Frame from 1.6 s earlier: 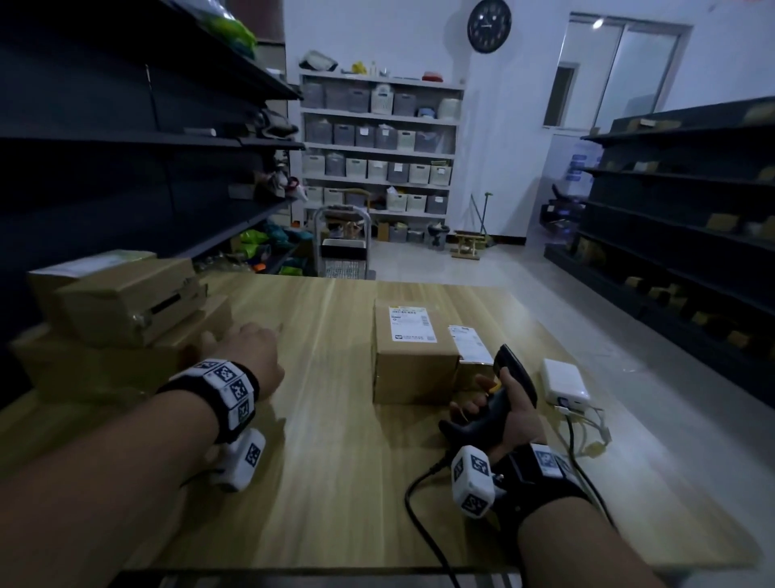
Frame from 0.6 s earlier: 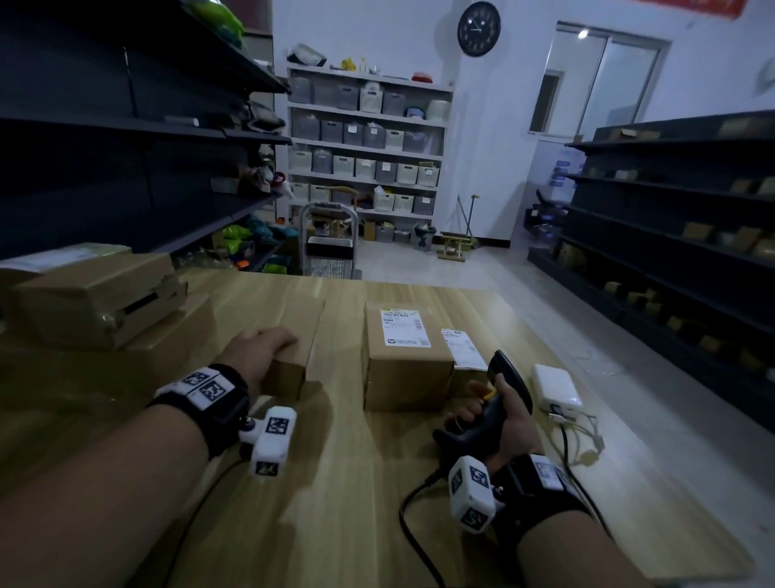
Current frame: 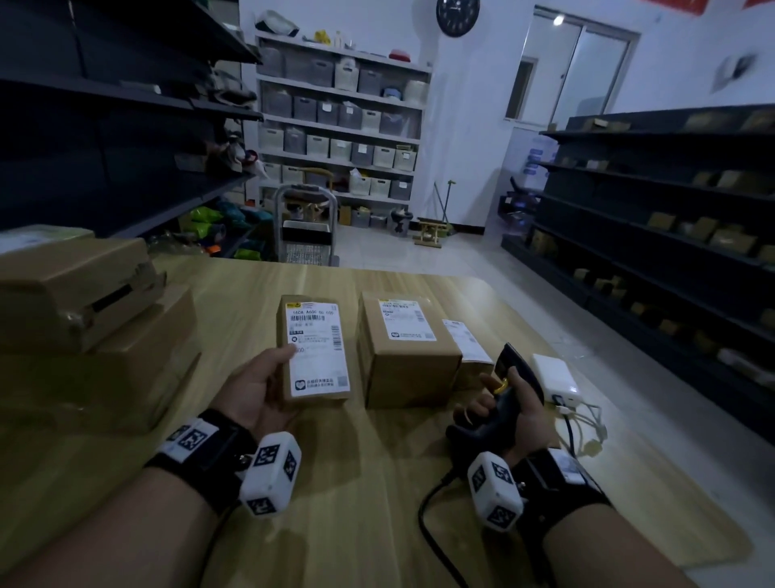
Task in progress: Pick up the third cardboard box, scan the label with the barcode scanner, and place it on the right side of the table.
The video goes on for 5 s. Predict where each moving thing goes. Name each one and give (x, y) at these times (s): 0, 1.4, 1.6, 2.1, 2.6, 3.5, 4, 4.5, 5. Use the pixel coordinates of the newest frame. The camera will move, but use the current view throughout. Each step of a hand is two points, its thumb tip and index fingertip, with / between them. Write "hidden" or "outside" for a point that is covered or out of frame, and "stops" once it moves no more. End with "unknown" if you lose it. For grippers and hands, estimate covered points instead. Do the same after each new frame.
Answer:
black handheld barcode scanner: (505, 396) (452, 322) (428, 332) (421, 350) (417, 352) (502, 423) stops
slim cardboard box with white label: (314, 349) (318, 350) (318, 353) (320, 351) (319, 351) (319, 351) (323, 346) (387, 291) (407, 310)
left hand: (296, 348)/(316, 348) (312, 354)/(320, 350) (314, 359)/(321, 353) (317, 359)/(313, 351) (313, 355)/(320, 351) (311, 355)/(323, 348) (301, 346)/(315, 353) (371, 274)/(362, 289) (375, 294)/(363, 307)
right hand: (507, 368)/(483, 381) (414, 324)/(430, 335) (385, 335)/(405, 351) (379, 358)/(395, 373) (375, 359)/(394, 371) (495, 381)/(482, 409) (525, 387)/(489, 401) (519, 387)/(486, 401) (516, 388)/(483, 399)

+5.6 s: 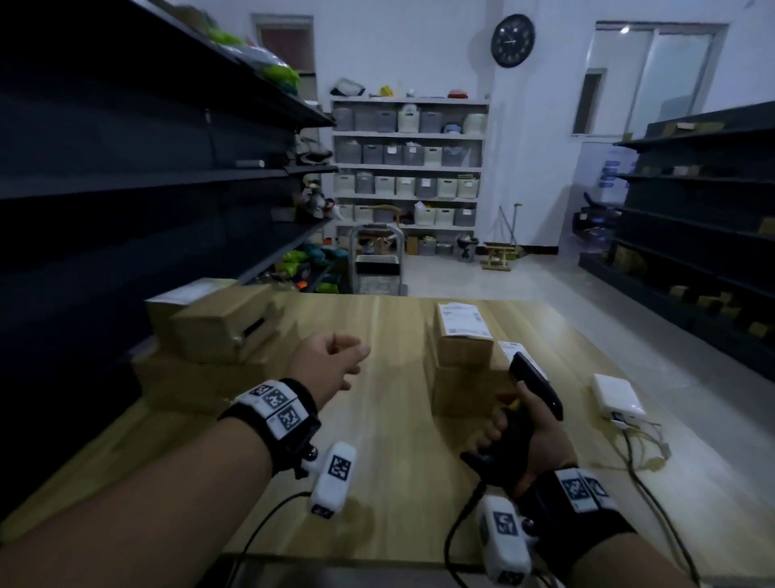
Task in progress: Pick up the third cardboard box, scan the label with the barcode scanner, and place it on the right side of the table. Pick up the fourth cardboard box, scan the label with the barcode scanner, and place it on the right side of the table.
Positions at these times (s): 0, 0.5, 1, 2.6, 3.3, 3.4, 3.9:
black handheld barcode scanner: (521, 412) (421, 362) (414, 374) (416, 366) (416, 365) (414, 366) (410, 370)
small cardboard box with loose flap: (226, 323) (252, 310) (273, 307) (365, 353) (353, 348) stops
left hand: (364, 345)/(359, 346) (256, 305)/(220, 280) (272, 314)/(247, 301) (346, 358)/(342, 332) (351, 362)/(320, 337) (350, 362)/(323, 337) (345, 362)/(328, 332)
right hand: (515, 383)/(497, 399) (396, 351)/(393, 356) (385, 365)/(384, 374) (407, 343)/(391, 351) (400, 348)/(398, 363) (398, 351)/(399, 365) (391, 356)/(397, 373)

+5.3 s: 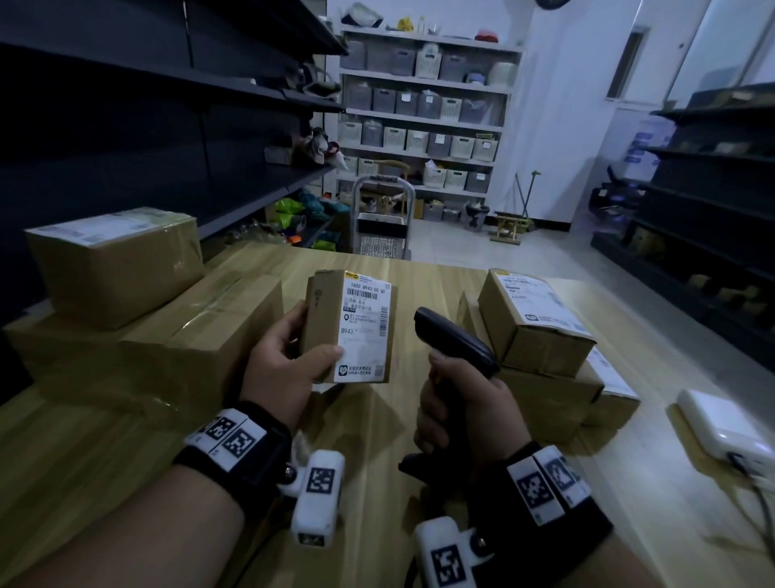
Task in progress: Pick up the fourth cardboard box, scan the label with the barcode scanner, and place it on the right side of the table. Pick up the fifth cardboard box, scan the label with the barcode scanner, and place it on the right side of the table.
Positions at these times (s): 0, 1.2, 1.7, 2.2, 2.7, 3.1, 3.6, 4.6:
black handheld barcode scanner: (453, 381) (491, 391) (478, 398) (474, 398) (479, 397) (488, 394) (469, 389) (481, 376)
small cardboard box with loose flap: (350, 327) (424, 344) stops
small taped cardboard box with green-white label: (116, 265) (116, 265) (116, 265) (156, 252) (159, 252) (324, 264) (361, 332) (369, 334)
left hand: (337, 346)/(307, 299) (392, 316)/(381, 335) (286, 263)/(257, 249) (199, 257)/(118, 237) (188, 238)/(107, 208) (298, 236)/(270, 232) (310, 326)/(307, 331) (344, 342)/(341, 321)
right hand: (422, 359)/(434, 382) (477, 355)/(460, 387) (465, 365)/(452, 394) (462, 366)/(451, 404) (466, 367)/(452, 400) (480, 362)/(455, 386) (462, 356)/(416, 351) (473, 351)/(438, 360)

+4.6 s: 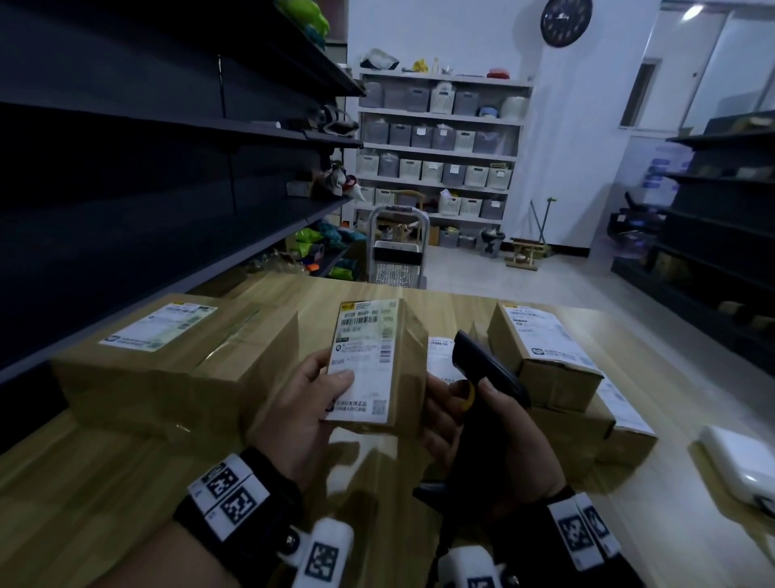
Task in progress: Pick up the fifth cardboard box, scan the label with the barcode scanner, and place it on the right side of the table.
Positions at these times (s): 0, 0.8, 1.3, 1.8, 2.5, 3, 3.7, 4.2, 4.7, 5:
black handheld barcode scanner: (483, 410) (485, 402) (471, 407) (465, 408) (463, 414) (462, 414) (459, 414) (462, 413) (464, 409) (484, 403)
small taped cardboard box with green-white label: (377, 366) (365, 353) (361, 363) (363, 365) (361, 365) (359, 363) (359, 363) (359, 363) (359, 363) (359, 354)
left hand: (354, 373)/(352, 352) (341, 371)/(330, 349) (362, 373)/(325, 345) (356, 381)/(327, 349) (353, 379)/(324, 348) (350, 377)/(320, 346) stops
right hand: (474, 385)/(442, 393) (480, 382)/(444, 387) (447, 387)/(452, 417) (435, 398)/(444, 417) (434, 398)/(441, 422) (430, 407)/(440, 425) (429, 407)/(434, 420) (435, 413)/(436, 427) (438, 405)/(438, 417) (464, 390)/(442, 388)

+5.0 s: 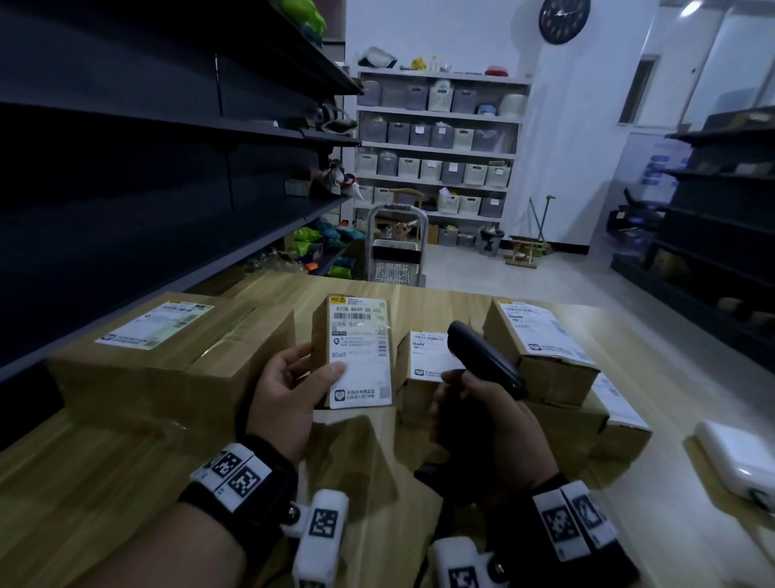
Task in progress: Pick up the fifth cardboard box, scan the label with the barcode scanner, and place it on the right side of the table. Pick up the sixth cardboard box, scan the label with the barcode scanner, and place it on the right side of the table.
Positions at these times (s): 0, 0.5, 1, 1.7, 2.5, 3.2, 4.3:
black handheld barcode scanner: (477, 399) (523, 399) (526, 407) (478, 429) (476, 429) (463, 432) (464, 434)
small taped cardboard box with green-white label: (354, 352) (397, 324) (437, 331) (440, 322) stops
large taped cardboard box: (226, 371) (226, 371) (240, 373) (254, 376) (304, 369) (316, 386) (342, 414)
left hand: (339, 367)/(313, 347) (401, 294)/(369, 303) (434, 260)/(420, 290) (287, 351)/(260, 336) (306, 332)/(277, 308) (269, 354)/(274, 374) (287, 353)/(301, 366)
right hand: (457, 386)/(436, 385) (516, 375)/(477, 374) (518, 379)/(479, 382) (468, 401)/(442, 409) (458, 398)/(437, 409) (443, 401)/(407, 399) (446, 397)/(411, 402)

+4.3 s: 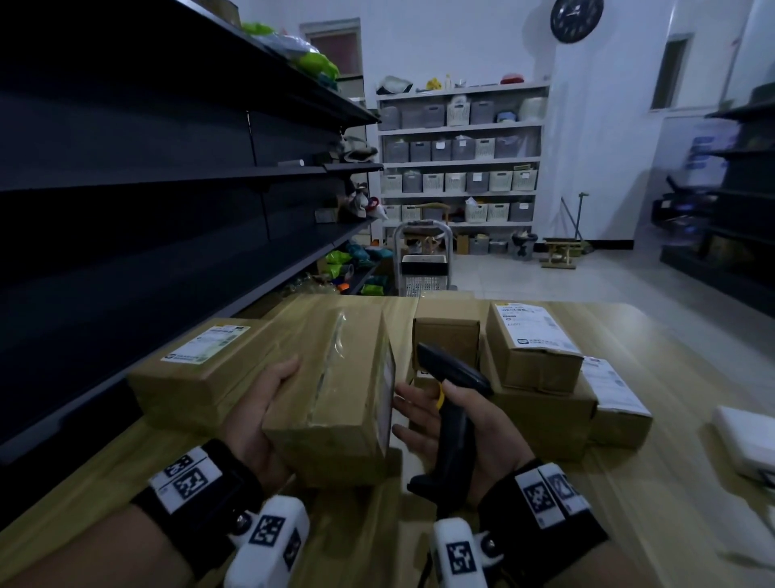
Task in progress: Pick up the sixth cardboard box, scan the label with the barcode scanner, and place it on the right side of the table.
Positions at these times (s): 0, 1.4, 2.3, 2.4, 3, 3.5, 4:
black handheld barcode scanner: (453, 417) (444, 405) (391, 363) (385, 368) (387, 334) (383, 337) (383, 339)
large taped cardboard box: (335, 393) (332, 369) (310, 358) (305, 358) (311, 357) (308, 358) (305, 358)
left hand: (303, 355)/(320, 369) (298, 359)/(331, 358) (300, 357)/(300, 349) (298, 358)/(297, 349) (307, 364)/(293, 349) stops
right hand: (434, 385)/(410, 393) (430, 374)/(403, 383) (358, 357)/(368, 367) (351, 363)/(363, 377) (366, 344)/(367, 349) (360, 348)/(367, 358) (361, 347)/(367, 358)

